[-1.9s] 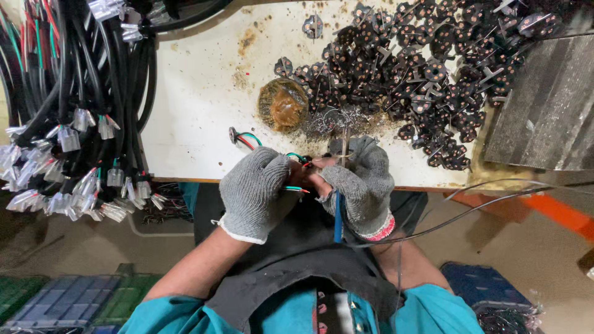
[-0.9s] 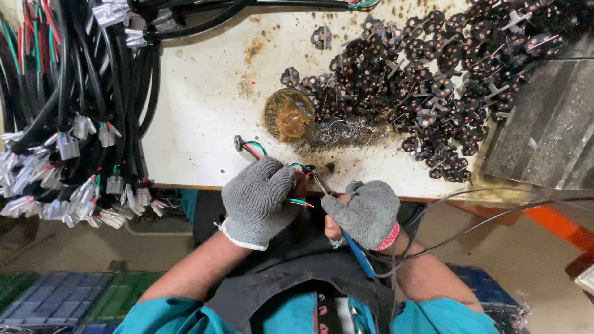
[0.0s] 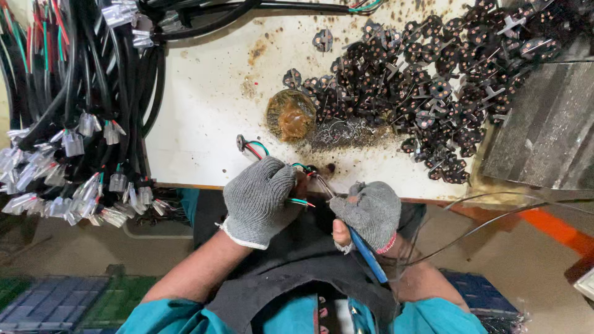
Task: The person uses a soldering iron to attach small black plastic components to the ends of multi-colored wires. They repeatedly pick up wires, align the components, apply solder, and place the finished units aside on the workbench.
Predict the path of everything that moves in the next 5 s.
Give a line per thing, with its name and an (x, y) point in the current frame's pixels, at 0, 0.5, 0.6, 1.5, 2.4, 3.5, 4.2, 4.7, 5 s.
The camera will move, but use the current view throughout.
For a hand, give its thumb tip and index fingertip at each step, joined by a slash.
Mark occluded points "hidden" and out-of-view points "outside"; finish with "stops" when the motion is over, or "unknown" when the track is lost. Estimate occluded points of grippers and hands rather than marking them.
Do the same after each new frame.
blue-handled soldering iron: (350, 227) (348, 227) (342, 226) (348, 227) (421, 191) (368, 202) (362, 187) (349, 193) (340, 201)
small round black plastic component: hidden hidden hidden hidden (370, 165) (335, 177) (330, 164) (336, 160) (333, 160)
right hand: (338, 218)/(331, 208) (331, 216)/(336, 212) (330, 219)/(331, 212) (331, 216)/(335, 211) (375, 169)/(385, 164) (339, 188)/(338, 179) (336, 169)/(335, 160) (332, 177)/(327, 172) (324, 191)/(324, 183)

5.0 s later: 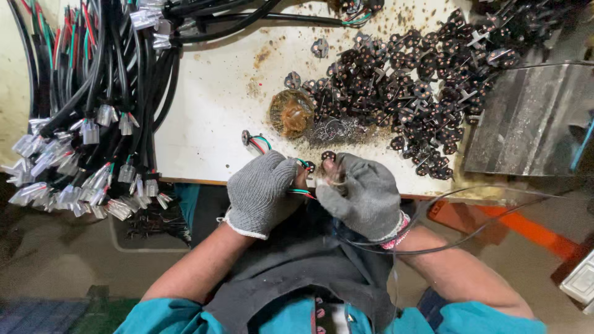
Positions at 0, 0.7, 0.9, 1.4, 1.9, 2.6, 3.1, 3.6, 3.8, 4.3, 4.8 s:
blue-handled soldering iron: (336, 193) (345, 195) (344, 191) (338, 199) (348, 223) (351, 225) (361, 222) (357, 216) (360, 213) (364, 211) (358, 217)
bunch of black cables with red and green wires: (290, 176) (291, 176) (291, 176) (297, 199) (282, 196) (289, 218) (287, 210) stops
left hand: (305, 171)/(293, 176) (301, 180)/(293, 176) (300, 180)/(295, 173) (281, 246)/(298, 242) (294, 225)/(296, 199) (287, 253)/(291, 226) (296, 236)/(297, 221) (303, 222)/(298, 215) (304, 221)/(299, 215) (304, 225)/(299, 219) (302, 229)/(297, 219)
right hand: (321, 184)/(321, 176) (321, 183)/(317, 166) (319, 177)/(315, 164) (313, 188)/(307, 173) (300, 231)/(305, 211) (305, 228)/(311, 226) (315, 215)/(320, 211) (315, 217)/(315, 213) (318, 215)/(336, 201) (318, 223)/(325, 206) (314, 216)/(326, 208)

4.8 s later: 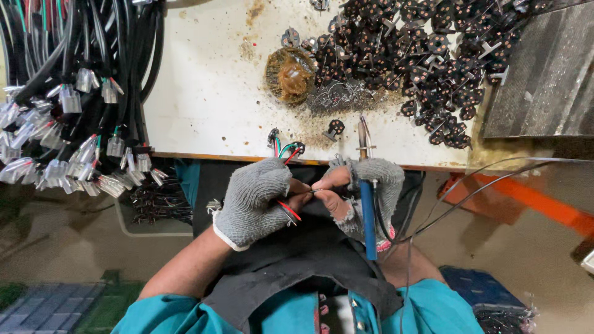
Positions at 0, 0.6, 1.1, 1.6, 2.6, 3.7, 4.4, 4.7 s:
blue-handled soldering iron: (367, 188) (380, 152) (363, 152) (367, 153) (346, 158) (358, 196) (352, 201) (355, 197)
bunch of black cables with red and green wires: (288, 181) (229, 102) (233, 97) (232, 98) (257, 149) (281, 148) stops
small round black plastic component: (336, 128) (336, 128) (333, 131) (328, 137) (310, 140) stops
left hand: (306, 203)/(300, 192) (260, 105)/(249, 102) (264, 104)/(256, 100) (266, 103)/(254, 97) (279, 160)/(271, 155) (304, 155)/(294, 151) (303, 157)/(297, 150) (302, 161)/(296, 150)
right hand: (318, 189)/(332, 180) (359, 131)/(365, 133) (343, 140)/(346, 141) (327, 144)/(339, 142) (308, 151)/(331, 149) (343, 191)/(341, 177) (336, 196)/(330, 186) (339, 195)/(334, 179)

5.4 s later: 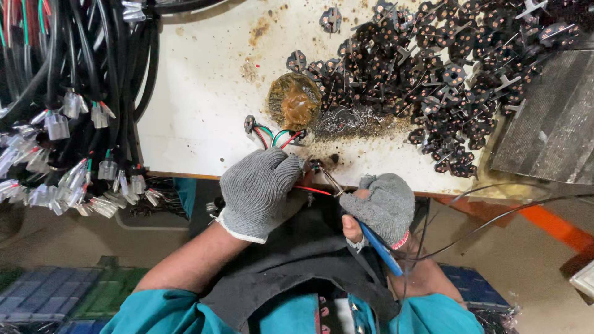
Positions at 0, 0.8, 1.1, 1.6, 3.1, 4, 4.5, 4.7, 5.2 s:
blue-handled soldering iron: (359, 223) (352, 222) (352, 221) (374, 202) (373, 197) (377, 201) (374, 201) (372, 201) (386, 186)
bunch of black cables with red and green wires: (283, 171) (282, 171) (283, 171) (283, 170) (299, 178) (294, 178) (295, 177) (294, 176) (222, 118)
small round black plastic component: (316, 165) (316, 165) (316, 165) (316, 166) (320, 174) (317, 169) (316, 166) (313, 164) (251, 89)
left hand: (305, 184)/(299, 173) (306, 181)/(299, 176) (305, 182)/(299, 172) (306, 180)/(299, 173) (306, 194)/(301, 192) (314, 206)/(303, 196) (304, 208)/(306, 190) (310, 203)/(301, 193) (261, 127)/(245, 128)
right hand: (343, 220)/(342, 203) (339, 218)/(332, 205) (338, 215)/(331, 202) (348, 200)/(360, 185) (331, 209)/(347, 185) (332, 200)/(335, 191) (332, 198)/(353, 181) (330, 195)/(332, 190) (347, 170)/(364, 166)

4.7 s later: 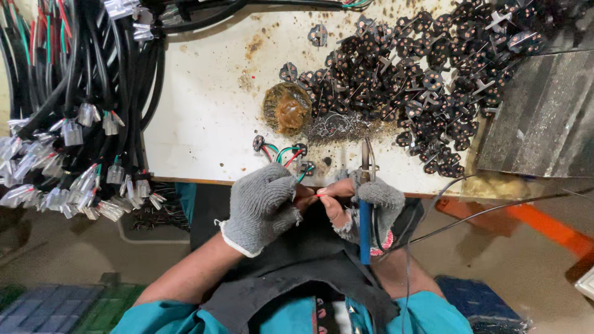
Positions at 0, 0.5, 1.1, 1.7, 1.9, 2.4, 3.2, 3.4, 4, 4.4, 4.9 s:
blue-handled soldering iron: (365, 202) (376, 185) (376, 187) (374, 185) (373, 190) (357, 202) (341, 193) (341, 193) (343, 197) (349, 226) (341, 228)
bunch of black cables with red and green wires: (290, 180) (221, 125) (222, 122) (224, 120) (207, 150) (284, 184) (278, 168) stops
small round black plastic component: (307, 168) (248, 99) (251, 97) (252, 93) (236, 120) (267, 142) (307, 170) stops
left hand: (306, 205)/(297, 195) (258, 133)/(242, 134) (261, 129)/(247, 132) (263, 126)/(251, 131) (250, 165)/(236, 170) (300, 215)/(291, 207) (288, 193)/(289, 174) (292, 188)/(290, 173) (296, 189)/(292, 175) (298, 179)/(292, 176) (299, 180)/(296, 174)
right hand: (325, 198)/(326, 193) (339, 171)/(354, 167) (339, 175)/(347, 175) (335, 173)/(343, 169) (335, 174)/(342, 168) (323, 190)/(330, 185) (318, 178)/(323, 171) (319, 180)/(327, 169) (319, 189)/(323, 173) (332, 224)/(333, 209) (332, 217)/(324, 209)

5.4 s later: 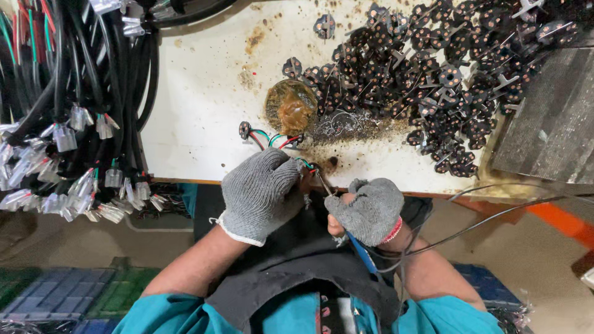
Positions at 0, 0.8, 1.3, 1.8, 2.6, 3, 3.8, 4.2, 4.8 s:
blue-handled soldering iron: (346, 224) (347, 227) (351, 227) (443, 161) (364, 173) (358, 197) (371, 204) (365, 235) (361, 218)
bunch of black cables with red and green wires: (283, 165) (284, 166) (284, 166) (285, 166) (285, 166) (286, 166) (288, 165) (295, 200) (318, 220)
left hand: (305, 178)/(299, 174) (307, 179)/(299, 173) (302, 182)/(300, 172) (304, 175)/(299, 175) (305, 176)/(296, 178) (303, 176)/(296, 176) (306, 173)/(297, 176) (295, 232)/(297, 216) (309, 245)/(325, 210)
right hand: (332, 217)/(336, 211) (333, 223)/(328, 209) (334, 215)/(330, 207) (411, 134)/(412, 127) (343, 160)/(349, 148) (343, 183)/(353, 156) (339, 185)/(335, 171) (317, 226)/(320, 189) (325, 225)/(329, 211)

